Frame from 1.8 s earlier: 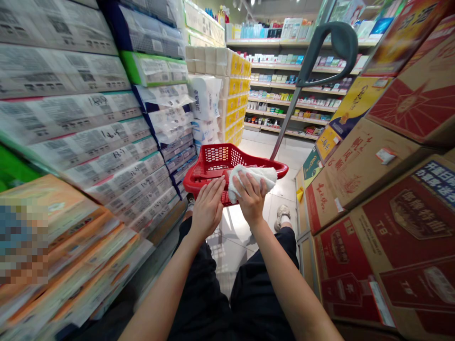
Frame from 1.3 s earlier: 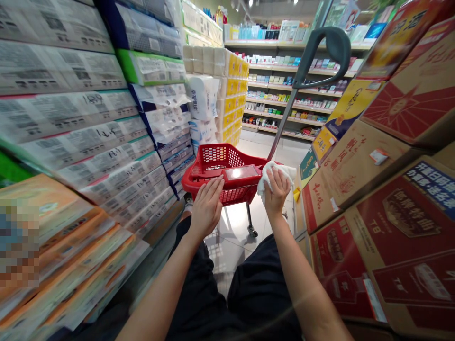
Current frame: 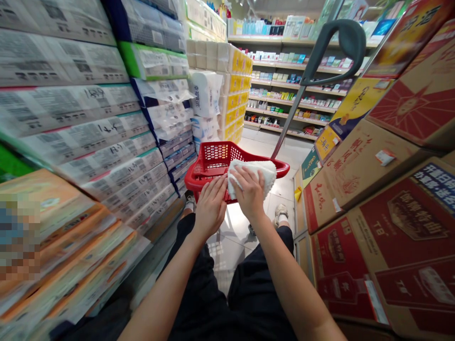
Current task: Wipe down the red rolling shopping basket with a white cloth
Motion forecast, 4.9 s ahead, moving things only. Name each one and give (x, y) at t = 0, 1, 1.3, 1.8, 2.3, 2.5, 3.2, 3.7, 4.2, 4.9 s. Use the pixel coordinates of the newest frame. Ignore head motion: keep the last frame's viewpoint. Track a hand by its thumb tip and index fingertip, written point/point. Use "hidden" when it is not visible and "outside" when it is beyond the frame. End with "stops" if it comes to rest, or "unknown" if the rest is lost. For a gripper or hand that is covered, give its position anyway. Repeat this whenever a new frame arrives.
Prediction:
white cloth: (252, 176) (249, 176) (259, 174) (275, 176) (258, 178) (270, 177) (253, 180) (282, 178) (256, 178) (261, 176)
right hand: (234, 179)/(230, 171) (232, 175)/(228, 170) (245, 174)/(240, 168) (262, 175)/(259, 167) (244, 188)/(240, 175) (259, 186)/(257, 173) (236, 192)/(231, 180) (273, 183)/(273, 172) (241, 184)/(236, 175) (244, 177)/(238, 171)

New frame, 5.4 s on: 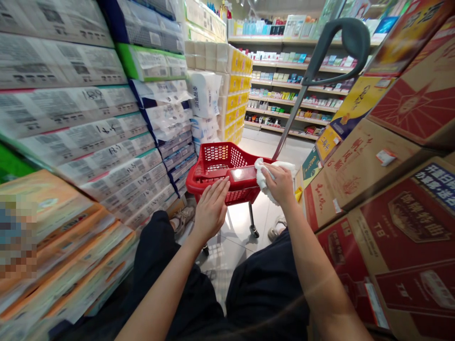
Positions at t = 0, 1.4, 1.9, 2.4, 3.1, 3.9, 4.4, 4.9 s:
white cloth: (274, 176) (276, 194) (282, 195) (279, 196) (271, 199) (282, 202) (261, 196) (277, 202)
red rolling shopping basket: (230, 173) (241, 178) (243, 180) (240, 180) (238, 182) (237, 180) (236, 180) (232, 182)
left hand: (222, 202)/(232, 181) (228, 185)/(236, 174) (237, 189)/(245, 176) (226, 190)/(239, 178) (227, 193)/(239, 180) (220, 190)/(232, 179) stops
right hand: (263, 169)/(258, 166) (264, 194)/(259, 185) (264, 194)/(261, 185) (264, 203)/(258, 192) (249, 197)/(245, 188) (282, 198)/(277, 186) (237, 191)/(234, 183) (270, 208)/(267, 196)

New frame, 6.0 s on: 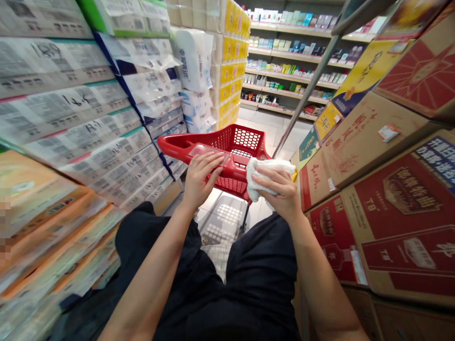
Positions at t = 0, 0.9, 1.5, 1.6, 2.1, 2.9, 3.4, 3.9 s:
white cloth: (269, 175) (256, 173) (274, 176) (273, 177) (257, 176) (276, 178) (259, 173) (272, 175)
right hand: (256, 187)/(251, 179) (231, 170)/(229, 161) (273, 177)/(268, 166) (272, 177)/(267, 165) (230, 172)/(228, 165) (272, 182)/(272, 170) (235, 178)/(231, 167) (274, 170)/(265, 164)

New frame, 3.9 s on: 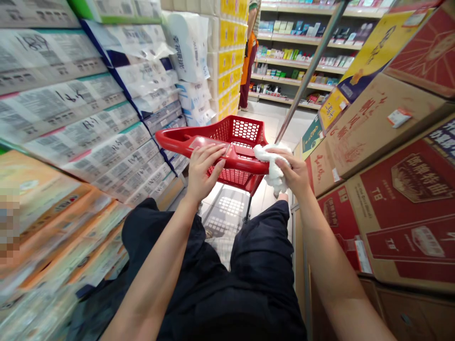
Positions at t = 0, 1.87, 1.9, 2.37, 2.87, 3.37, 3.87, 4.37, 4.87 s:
white cloth: (274, 166) (262, 167) (262, 169) (264, 169) (264, 169) (263, 165) (278, 168) (258, 162) (279, 165)
left hand: (224, 161)/(228, 151) (234, 174)/(234, 158) (234, 174)/(235, 158) (234, 172)/(235, 157) (234, 172)/(234, 157) (222, 164)/(224, 146) (224, 162)/(228, 150) (226, 160)/(231, 149) (226, 161)/(232, 149)
right hand: (276, 160)/(266, 155) (253, 193)/(246, 170) (259, 198)/(251, 174) unknown

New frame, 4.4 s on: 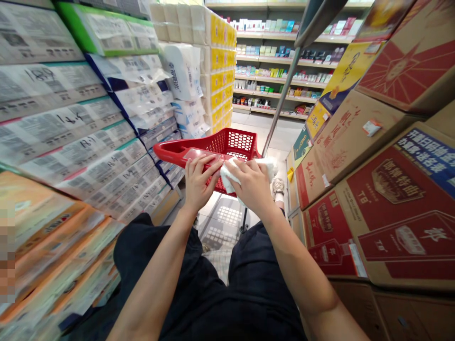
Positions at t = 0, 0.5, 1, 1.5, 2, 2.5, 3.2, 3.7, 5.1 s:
white cloth: (248, 173) (268, 175) (247, 173) (262, 177) (252, 174) (251, 175) (246, 173) (252, 172) (259, 177)
left hand: (219, 173)/(223, 162) (219, 173)/(224, 162) (213, 170)/(222, 161) (210, 170)/(221, 161) (212, 170)/(221, 162) (203, 169)/(218, 161) (207, 169)/(220, 161) (206, 170)/(219, 160) (202, 170)/(217, 160)
right hand: (230, 178)/(225, 163) (267, 178)/(262, 163) (228, 175)/(223, 163) (259, 179)/(253, 165) (237, 180)/(230, 168) (241, 184)/(235, 171) (229, 177)/(224, 166) (245, 185)/(238, 176) (256, 180)/(250, 167)

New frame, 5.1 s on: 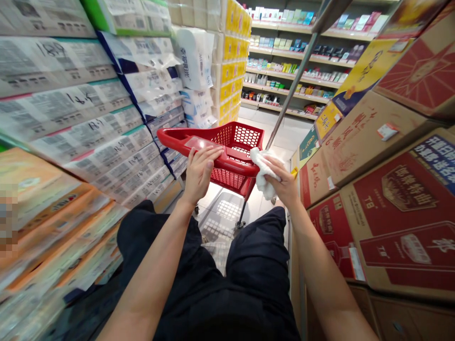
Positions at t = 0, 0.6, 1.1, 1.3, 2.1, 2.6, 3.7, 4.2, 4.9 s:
white cloth: (267, 172) (248, 168) (268, 172) (266, 171) (273, 172) (252, 165) (255, 168) (271, 172) (260, 165)
left hand: (211, 160)/(225, 152) (211, 161)/(225, 152) (212, 161)/(226, 152) (215, 159)/(227, 151) (212, 159)/(226, 150) (213, 160)/(226, 151) (219, 164)/(231, 154) stops
right hand: (264, 175)/(258, 162) (223, 166)/(223, 154) (264, 176)/(257, 163) (262, 174)/(257, 160) (270, 175)/(266, 162) (231, 167)/(227, 156) (230, 168)/(228, 157) (270, 175)/(265, 162) (243, 168)/(237, 158)

